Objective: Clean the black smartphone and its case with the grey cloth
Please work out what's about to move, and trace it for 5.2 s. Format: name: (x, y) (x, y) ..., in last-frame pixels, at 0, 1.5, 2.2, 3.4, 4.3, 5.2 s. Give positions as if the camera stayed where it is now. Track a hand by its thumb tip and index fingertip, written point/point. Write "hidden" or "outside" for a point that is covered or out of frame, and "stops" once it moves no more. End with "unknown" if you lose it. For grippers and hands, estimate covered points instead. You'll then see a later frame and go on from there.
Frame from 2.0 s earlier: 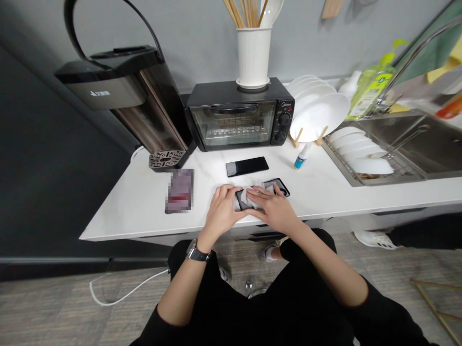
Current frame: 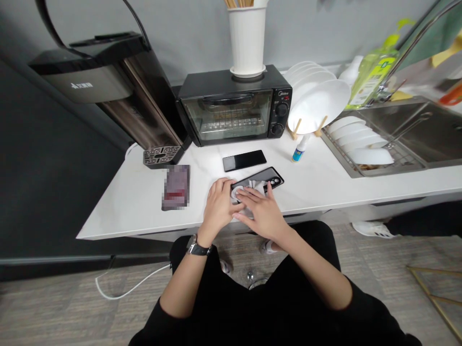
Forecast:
light grey cloth: (246, 194) (251, 188) (256, 190) (268, 183) (242, 194) (245, 193)
right hand: (236, 213)/(237, 194) (242, 204)/(243, 189) (251, 210)/(257, 187) (265, 196)/(268, 183) (234, 221)/(238, 194) (237, 214)/(241, 194)

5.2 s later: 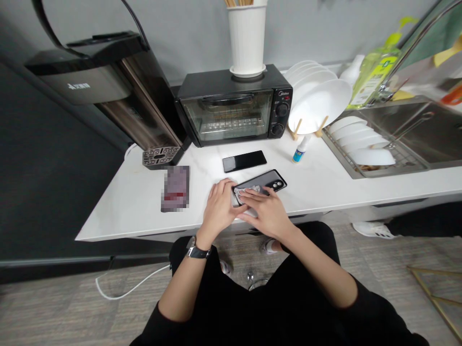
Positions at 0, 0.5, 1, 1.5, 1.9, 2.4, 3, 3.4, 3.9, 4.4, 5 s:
light grey cloth: (245, 194) (248, 197) (248, 197) (246, 190) (266, 181) (257, 191) (267, 179) (250, 193) (265, 180) (257, 188) (266, 175)
left hand: (247, 203)/(238, 186) (246, 204)/(239, 186) (245, 204)/(238, 187) (245, 203)/(237, 191) (251, 206)/(237, 189) (251, 206)/(237, 189) (250, 206)/(237, 189) (247, 204)/(236, 189) (249, 205)/(236, 189) (249, 206)/(237, 187) (239, 196)/(241, 192)
right hand: (238, 215)/(241, 195) (236, 218)/(239, 198) (234, 222)/(239, 199) (231, 215)/(239, 192) (256, 201)/(261, 184) (248, 211)/(256, 189) (250, 201)/(256, 184) (241, 209)/(244, 191) (247, 200)/(254, 184) (258, 198)/(251, 192) (274, 180)/(267, 175)

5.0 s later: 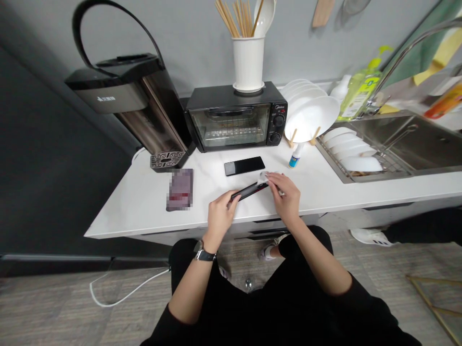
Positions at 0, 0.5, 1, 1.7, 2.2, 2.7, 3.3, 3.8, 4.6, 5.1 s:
light grey cloth: (264, 178) (261, 181) (261, 180) (245, 190) (250, 187) (261, 178) (258, 182) (261, 177) (243, 190) (265, 176)
right hand: (271, 182)/(265, 178) (250, 195)/(259, 172) (251, 192)/(261, 167) (235, 209)/(243, 180) (239, 202)/(249, 176) (249, 191)/(257, 171) (244, 196)/(255, 171) (250, 189)/(260, 166) (225, 219)/(233, 188) (246, 190)/(263, 167)

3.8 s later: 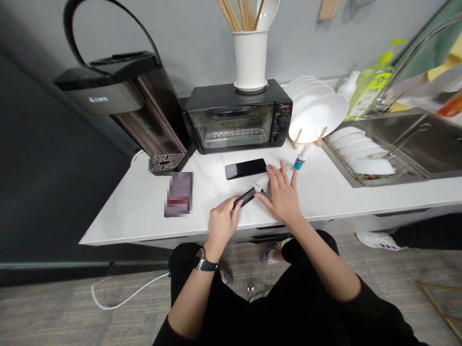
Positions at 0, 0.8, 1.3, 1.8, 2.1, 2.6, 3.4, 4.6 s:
light grey cloth: (264, 182) (245, 196) (268, 180) (268, 180) (241, 199) (247, 196) (253, 188) (251, 190)
right hand: (252, 195)/(263, 169) (226, 227)/(234, 193) (248, 196)/(266, 170) (250, 197)/(258, 171) (222, 235)/(229, 197) (234, 221)/(241, 188) (242, 207)/(248, 179) (240, 210)/(246, 180)

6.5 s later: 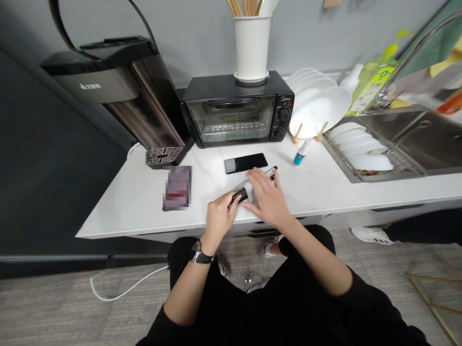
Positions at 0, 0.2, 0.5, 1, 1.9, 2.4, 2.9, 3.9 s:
light grey cloth: (251, 185) (271, 173) (236, 201) (247, 191) (238, 197) (235, 200) (262, 180) (249, 185)
right hand: (242, 199)/(246, 173) (253, 186)/(263, 162) (221, 223)/(224, 191) (232, 209)/(238, 180) (229, 216)/(232, 187) (222, 221)/(228, 189) (245, 195)/(253, 172) (240, 202)/(243, 176)

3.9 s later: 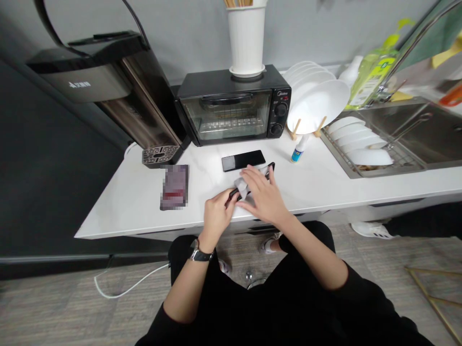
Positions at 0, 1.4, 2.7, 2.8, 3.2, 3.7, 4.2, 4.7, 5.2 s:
black-rimmed translucent phone case: (251, 182) (253, 183) (255, 183) (253, 184) (248, 180) (251, 152) (249, 148) (247, 163) (246, 167)
light grey cloth: (246, 183) (266, 170) (262, 172) (262, 172) (253, 178) (242, 133) (254, 123) (258, 142) (238, 150)
left hand: (236, 197)/(237, 197) (239, 196)/(239, 193) (235, 200)/(244, 191) (234, 200)/(244, 192) (245, 182)/(243, 170) (253, 161)/(250, 162) (245, 155)/(246, 156) (248, 152)/(261, 161) (241, 150)/(261, 166)
right hand: (237, 200)/(240, 174) (249, 187)/(256, 162) (259, 182)/(256, 171) (259, 185)/(252, 175) (251, 195)/(243, 175) (256, 137)/(255, 134) (263, 132)/(255, 118) (250, 139)/(252, 143) (254, 140)/(244, 139)

